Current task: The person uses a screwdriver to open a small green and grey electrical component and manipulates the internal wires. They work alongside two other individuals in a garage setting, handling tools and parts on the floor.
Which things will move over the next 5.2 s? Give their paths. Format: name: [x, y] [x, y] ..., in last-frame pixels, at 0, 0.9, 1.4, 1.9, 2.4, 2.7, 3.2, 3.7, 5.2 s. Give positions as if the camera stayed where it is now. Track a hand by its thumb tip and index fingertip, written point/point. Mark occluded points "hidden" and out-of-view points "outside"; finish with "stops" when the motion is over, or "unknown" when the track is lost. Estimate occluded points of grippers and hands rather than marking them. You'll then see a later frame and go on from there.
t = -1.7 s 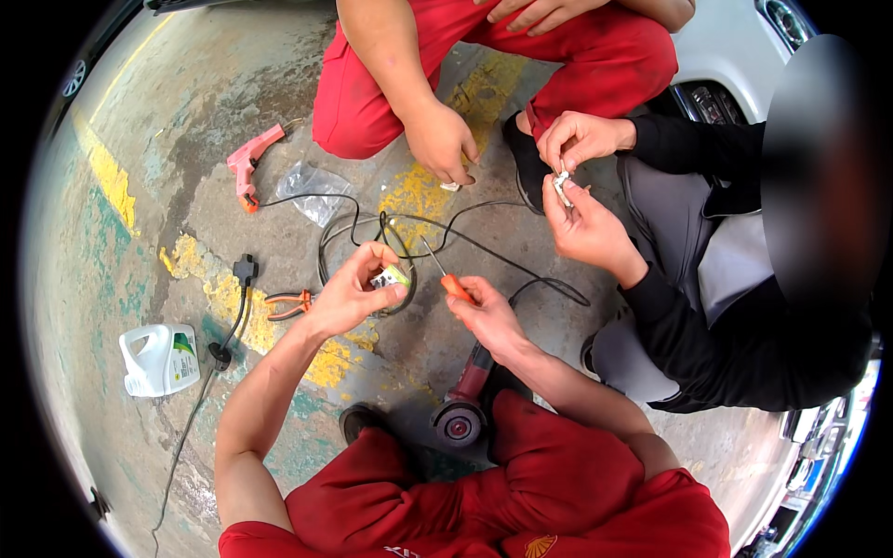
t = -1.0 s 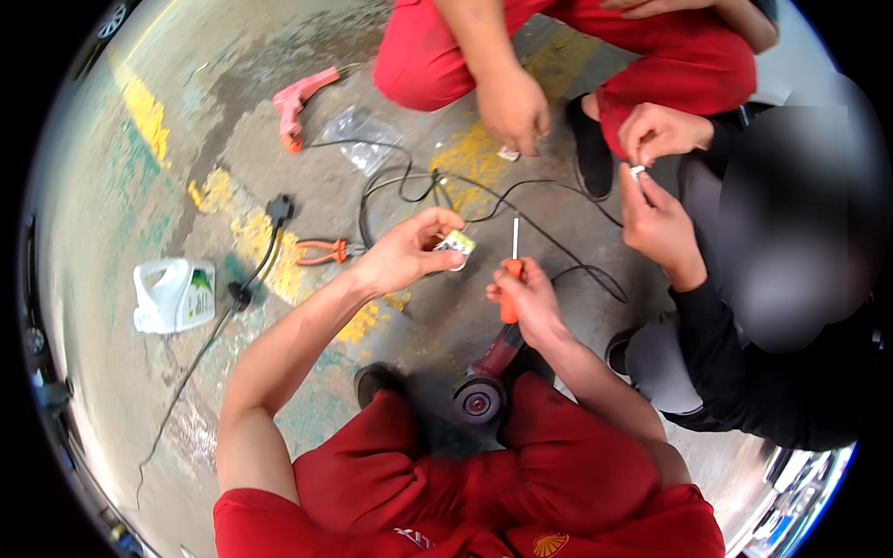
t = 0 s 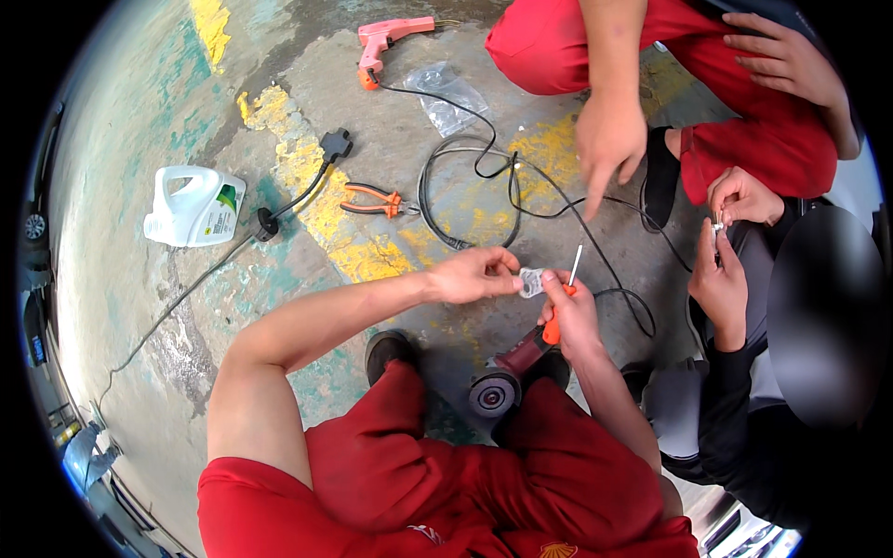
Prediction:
orange-handled screwdriver: [567, 293] [571, 298] [571, 300] [570, 298] [566, 288] [574, 288] [597, 327] [603, 334] [606, 394]
green plug body with prongs: [532, 282] [547, 273] [550, 274] [552, 265] [549, 267] [555, 262] [575, 309] [575, 319] [578, 368]
left hand: [521, 285]/[516, 272] [475, 182]/[471, 179] [487, 122]/[480, 109] [488, 148]/[487, 135] [489, 147]/[490, 134] [520, 123]/[521, 113] [584, 100]/[590, 84] [591, 88]/[591, 83] [503, 65]/[508, 74]
right hand: [546, 273]/[541, 277] [558, 275]/[554, 269] [563, 274]/[562, 270] [556, 276]/[561, 268] [552, 277]/[556, 262] [561, 272]/[565, 259] [579, 320]/[585, 304] [580, 332]/[588, 314] [582, 379]/[591, 363]

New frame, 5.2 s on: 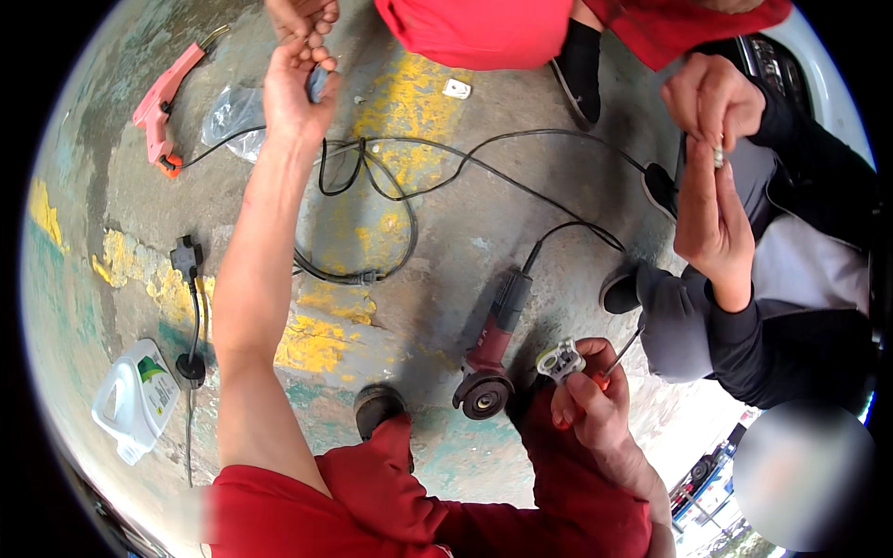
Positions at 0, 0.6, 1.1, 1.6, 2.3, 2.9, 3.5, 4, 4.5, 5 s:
orange-handled screwdriver: [601, 379] [555, 359] [543, 427] [525, 481] [597, 456] [552, 488] [562, 495] [562, 489] [570, 480] [575, 512]
green plug body with prongs: [560, 361] [514, 339] [531, 447] [471, 506] [526, 448] [469, 496] [471, 494] [479, 493] [486, 492] [493, 511]
grey plug cover: [317, 84] [536, 369] [515, 453] [478, 500] [560, 433] [499, 489] [483, 485] [487, 485] [492, 483] [496, 513]
left hand: [296, 35]/[308, 43] [550, 315]/[531, 344] [526, 483]/[527, 461] outside [493, 430]/[515, 407] [431, 516]/[459, 486] [434, 477]/[477, 454] [448, 480]/[481, 468] [481, 511]/[493, 447] [498, 510]/[510, 473]
right hand: [568, 374]/[572, 349] [530, 357]/[515, 318] [512, 454]/[495, 399] [494, 517]/[457, 484] [579, 487]/[562, 422] [519, 514]/[477, 456] [511, 508]/[484, 501] [514, 510]/[480, 479] [509, 509]/[504, 468] [511, 527]/[519, 521]

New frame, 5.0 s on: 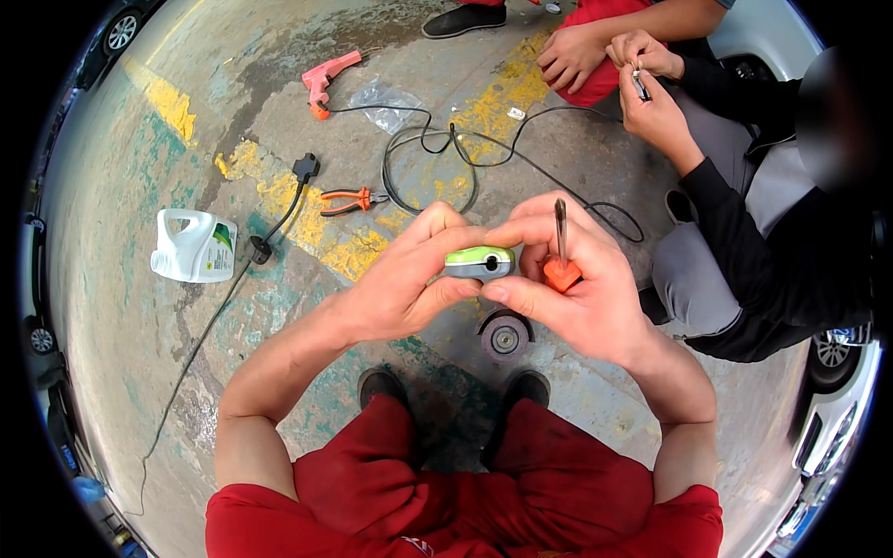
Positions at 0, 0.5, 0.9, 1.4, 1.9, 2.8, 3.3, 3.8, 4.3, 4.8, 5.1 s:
orange-handled screwdriver: [561, 269] [559, 288] [561, 288] [562, 263] [563, 259] [566, 282] [566, 239] [564, 248] [549, 240] [501, 238] [504, 236]
green plug body with prongs: [477, 257] [475, 267] [487, 278] [476, 243] [499, 230] [486, 266] [502, 260] [502, 265] [443, 163] [467, 175] [479, 178]
grey plug cover: [480, 269] [481, 281] [498, 290] [478, 259] [476, 234] [484, 281] [488, 239] [489, 243] [428, 176] [453, 186] [465, 188]
left hand: [484, 292]/[500, 235] [470, 291]/[489, 236] [471, 286]/[482, 238] [481, 280]/[492, 242] [473, 252]/[487, 229] [474, 298]/[481, 234] [465, 216]/[462, 251] [478, 233]/[459, 259] [405, 162]/[454, 187] [429, 176]/[495, 183] [439, 177]/[500, 183]
right hand: [492, 295]/[498, 240] [492, 302]/[487, 254] [493, 311]/[485, 250] [492, 300]/[488, 209] [494, 277]/[493, 215] [498, 292]/[500, 244] [505, 227]/[498, 232] [505, 238]/[495, 227] [493, 238]/[503, 223] [466, 237]/[478, 216] [472, 231]/[479, 217]

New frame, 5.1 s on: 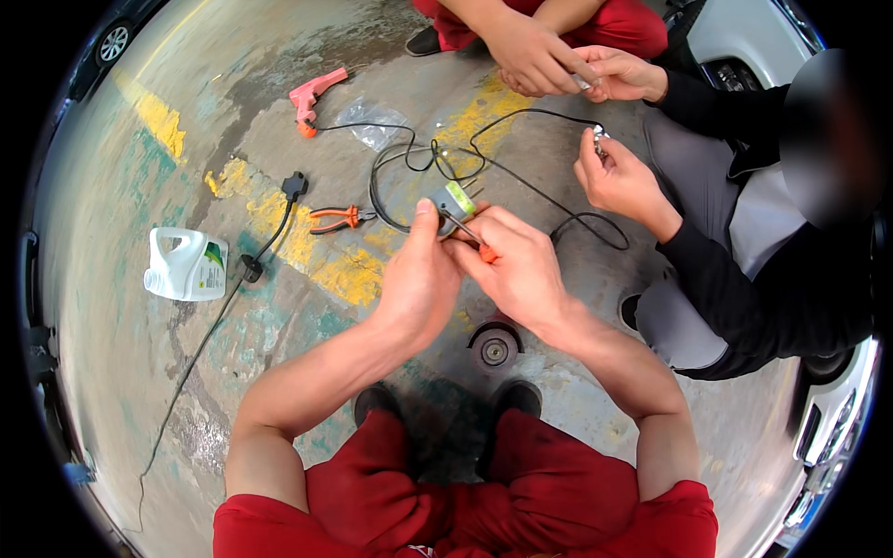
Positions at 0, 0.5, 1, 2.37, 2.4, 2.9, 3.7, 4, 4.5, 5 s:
orange-handled screwdriver: [487, 252] [526, 236] [522, 237] [503, 243] [502, 243] [502, 244] [508, 242] [514, 246] [493, 243] [500, 238]
green plug body with prongs: [460, 197] [469, 195] [471, 198] [467, 210] [467, 210] [458, 216] [464, 216] [452, 197] [424, 180] [421, 176]
grey plug cover: [448, 208] [457, 208] [462, 211] [464, 222] [464, 222] [463, 224] [463, 226] [441, 206] [414, 190] [411, 186]
small silver screw: hidden [468, 216] hidden hidden hidden hidden hidden hidden [418, 201] [421, 195]
left hand: [422, 198]/[482, 201] [435, 206]/[476, 206] [457, 222]/[477, 220] [463, 235]/[462, 216] [463, 235]/[463, 217] [460, 236]/[461, 225] [461, 239]/[460, 219] [434, 210]/[453, 211] [402, 196]/[428, 201] [401, 193]/[426, 191]
right hand: [456, 249]/[462, 235] [476, 231]/[481, 215] [478, 231]/[490, 217] [477, 233]/[490, 233] [477, 233]/[490, 233] [475, 237]/[489, 232] [472, 235]/[478, 250] [485, 241]/[490, 226] [508, 276]/[508, 234] [513, 271]/[514, 227]

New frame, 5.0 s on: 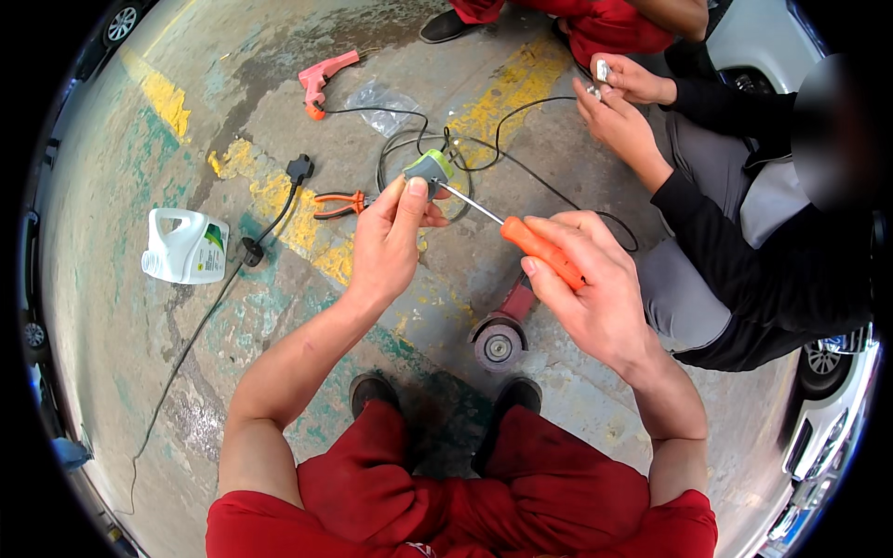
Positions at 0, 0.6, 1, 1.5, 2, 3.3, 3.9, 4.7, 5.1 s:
orange-handled screwdriver: [519, 233] [518, 228] [498, 241] [491, 267] [486, 263] [506, 245] [650, 173] [656, 88] [656, 88]
green plug body with prongs: [438, 163] [430, 164] [428, 178] [427, 204] [425, 215] [427, 200] [434, 186] [488, 214] [484, 224]
grey plug cover: [427, 173] [423, 177] [419, 187] [417, 212] [418, 223] [418, 208] [424, 195] [479, 228] [475, 237]
left hand: [417, 179]/[441, 179] [417, 188]/[429, 178] [413, 194]/[427, 196] [415, 218]/[424, 223] [417, 227]/[423, 234] [418, 214]/[423, 220] [419, 196]/[433, 201] [475, 244]/[482, 219] [475, 254]/[476, 226]
right hand: [530, 268]/[534, 222] [544, 246]/[543, 233] [518, 290]/[501, 269] [496, 327]/[488, 300] [496, 304]/[495, 283] [516, 257]/[526, 246] [679, 206]/[653, 196] [495, 252]/[506, 241] [498, 258]/[503, 250]

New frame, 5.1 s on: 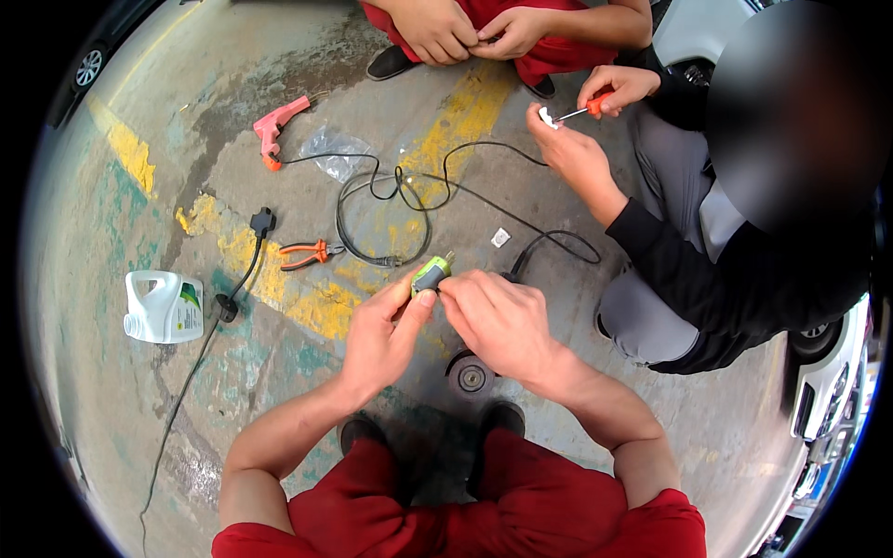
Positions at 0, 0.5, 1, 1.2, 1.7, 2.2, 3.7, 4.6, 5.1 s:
green plug body with prongs: [435, 266] [433, 265] [420, 286] [422, 289] [425, 297] [431, 297] [429, 295] [426, 301] [434, 296]
grey plug cover: [428, 280] [432, 277] [425, 295] [427, 300] [433, 304] [439, 305] [419, 316] [414, 325] [424, 316]
left hand: [429, 298]/[429, 268] [436, 297]/[430, 263] [437, 318]/[438, 274] [438, 325]/[440, 278] [445, 330]/[443, 277] [451, 333]/[451, 275] [417, 342]/[439, 272] [404, 353]/[431, 269] [418, 339]/[448, 274]
right hand: [451, 299]/[454, 292] [446, 294]/[458, 284] [443, 307]/[451, 297] [444, 309]/[450, 300] [449, 310]/[453, 298] [451, 309]/[463, 302] [468, 322]/[473, 312] [464, 338]/[463, 330] [469, 319]/[470, 305]

